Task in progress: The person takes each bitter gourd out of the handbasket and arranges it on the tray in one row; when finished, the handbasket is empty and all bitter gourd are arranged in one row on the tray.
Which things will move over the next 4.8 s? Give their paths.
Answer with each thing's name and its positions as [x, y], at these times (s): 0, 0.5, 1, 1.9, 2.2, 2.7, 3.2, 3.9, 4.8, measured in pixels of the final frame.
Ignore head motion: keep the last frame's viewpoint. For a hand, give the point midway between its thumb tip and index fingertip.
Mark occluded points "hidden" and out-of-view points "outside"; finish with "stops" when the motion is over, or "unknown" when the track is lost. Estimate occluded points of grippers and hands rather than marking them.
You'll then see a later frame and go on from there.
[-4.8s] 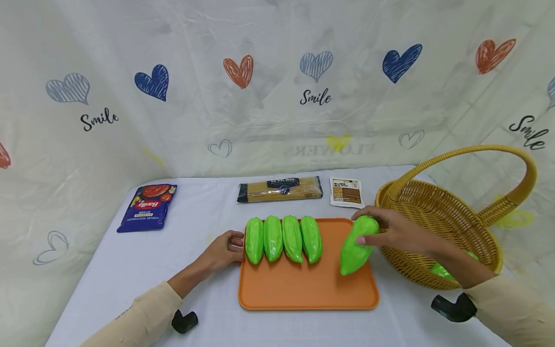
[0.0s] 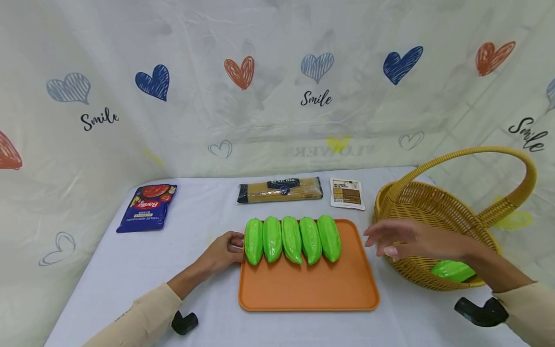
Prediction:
green bitter gourd: [454, 270] [454, 270] [456, 269] [437, 254] [434, 253] [434, 253] [433, 253] [432, 252] [432, 237]
right hand: [385, 244] [425, 226] [438, 237] [425, 221] [426, 213] [432, 219] [430, 229] [427, 236] [430, 215]

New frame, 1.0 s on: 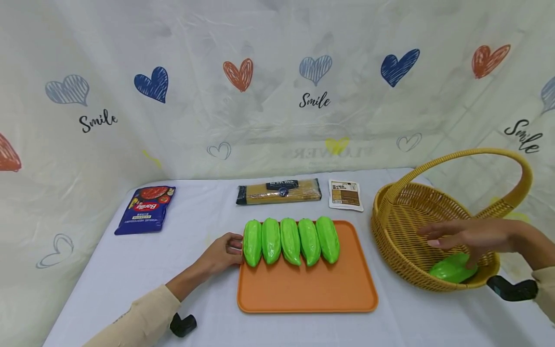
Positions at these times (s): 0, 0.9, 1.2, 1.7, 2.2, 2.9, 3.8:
green bitter gourd: [454, 269] [435, 255] [432, 254] [432, 254] [431, 254] [430, 253] [430, 238]
right hand: [435, 238] [423, 222] [423, 213] [430, 220] [428, 230] [425, 237] [427, 216]

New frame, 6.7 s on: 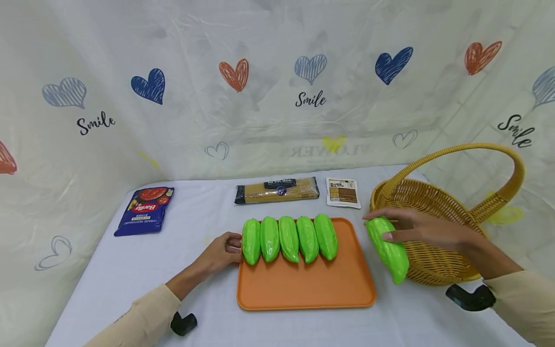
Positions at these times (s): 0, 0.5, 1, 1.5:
green bitter gourd: [388, 249] [364, 247] [348, 246] [347, 238]
right hand: [382, 228] [361, 228] [345, 226] [348, 218]

